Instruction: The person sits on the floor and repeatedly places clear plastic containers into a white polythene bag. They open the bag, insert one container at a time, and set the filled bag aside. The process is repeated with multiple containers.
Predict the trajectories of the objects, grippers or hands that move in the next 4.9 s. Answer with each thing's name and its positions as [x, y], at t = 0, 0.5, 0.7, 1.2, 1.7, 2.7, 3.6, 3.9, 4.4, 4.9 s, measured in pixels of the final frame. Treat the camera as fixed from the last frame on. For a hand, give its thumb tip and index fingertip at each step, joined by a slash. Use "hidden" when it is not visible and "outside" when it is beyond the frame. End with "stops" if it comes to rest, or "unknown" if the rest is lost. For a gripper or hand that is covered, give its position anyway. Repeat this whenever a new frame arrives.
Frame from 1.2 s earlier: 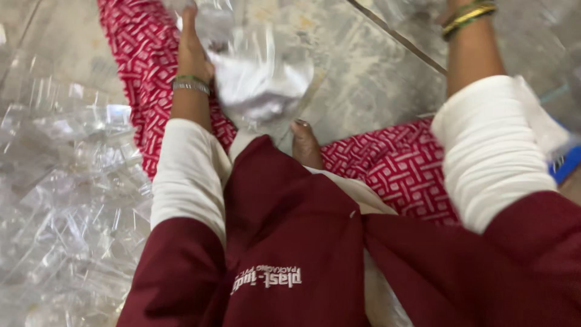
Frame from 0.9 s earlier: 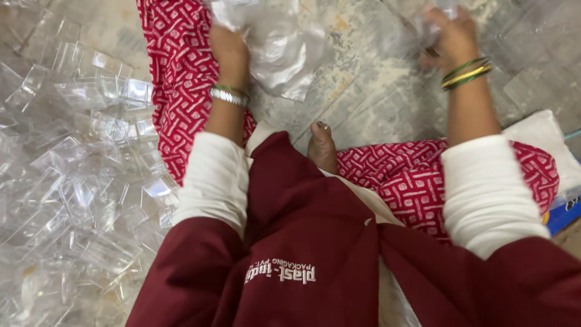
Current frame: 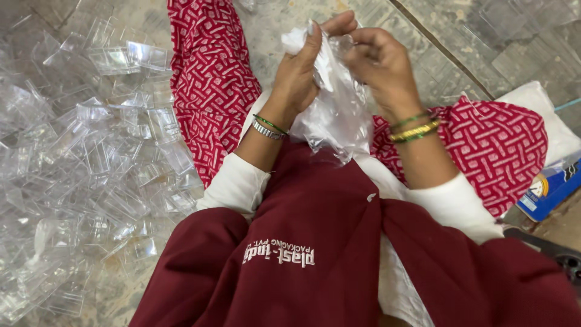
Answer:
bunch of white polythene bags: [332, 100] [338, 105] [344, 124] [344, 104] [328, 100] [290, 42] [319, 83] [328, 95] [331, 100] [333, 85]
clear plastic container: [382, 27] [348, 42] [348, 42] [344, 55] [358, 49] hidden outside stops
left hand: [313, 27]/[346, 17] [324, 52]/[326, 48] [342, 76]/[351, 83] [317, 46]/[324, 72] [327, 29]/[334, 26] outside/[287, 6] [338, 41]/[334, 22] [343, 42]/[336, 34] [348, 50]/[351, 62] [341, 33]/[359, 62]
right hand: [353, 54]/[358, 41] [385, 44]/[375, 62] [412, 34]/[406, 45] [366, 31]/[363, 29] [373, 37]/[360, 32] [365, 46]/[379, 23] [373, 48]/[372, 27] [369, 45]/[375, 34] [378, 52]/[374, 57] [413, 27]/[408, 43]

